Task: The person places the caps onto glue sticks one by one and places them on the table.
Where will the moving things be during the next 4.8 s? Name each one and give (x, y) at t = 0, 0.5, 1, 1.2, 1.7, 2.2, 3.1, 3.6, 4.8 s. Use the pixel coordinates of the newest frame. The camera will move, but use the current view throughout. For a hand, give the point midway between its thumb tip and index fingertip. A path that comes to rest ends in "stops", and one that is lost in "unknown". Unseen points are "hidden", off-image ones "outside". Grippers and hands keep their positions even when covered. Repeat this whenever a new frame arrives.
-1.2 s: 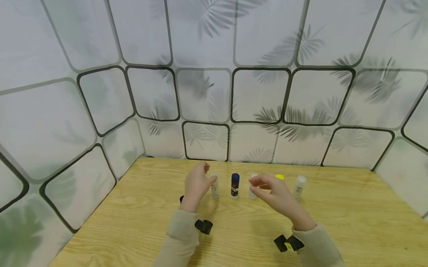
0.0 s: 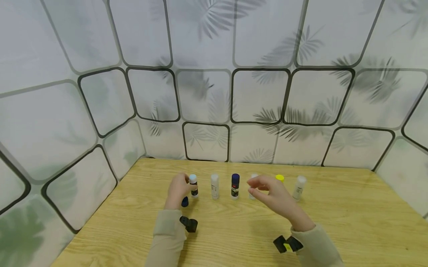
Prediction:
glue stick with dark label: (194, 185) (193, 185) (191, 175) (191, 172) (187, 168) (178, 169) (178, 172) (177, 172) (193, 175)
dark blue glue stick cap: (185, 202) (185, 202) (185, 202) (185, 202) (185, 202) (185, 202) (183, 201) (183, 204) (223, 184)
left hand: (194, 184) (194, 185) (192, 175) (193, 170) (191, 170) (183, 171) (182, 173) (183, 173) (199, 178)
right hand: (247, 186) (246, 187) (244, 188) (243, 188) (228, 194) (203, 193) (184, 203) (184, 207) (220, 185)

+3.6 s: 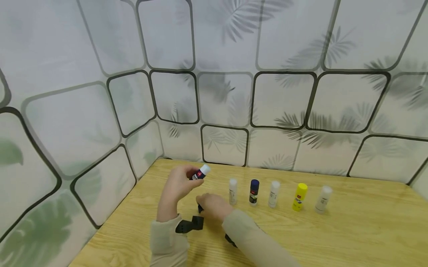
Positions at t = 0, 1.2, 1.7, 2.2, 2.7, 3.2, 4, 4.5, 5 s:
glue stick with dark label: (199, 175) (214, 179) (224, 183) (231, 185) (235, 186) (241, 186) (245, 186) (227, 174) (214, 179)
dark blue glue stick cap: (201, 207) (243, 189) (249, 187) (252, 185) (253, 183) (254, 182) (257, 181) (236, 167) (214, 169)
left hand: (202, 176) (218, 182) (229, 185) (235, 188) (239, 188) (245, 187) (249, 186) (232, 173) (217, 175)
right hand: (202, 210) (240, 190) (245, 186) (247, 184) (252, 183) (254, 182) (257, 179) (260, 179) (272, 189)

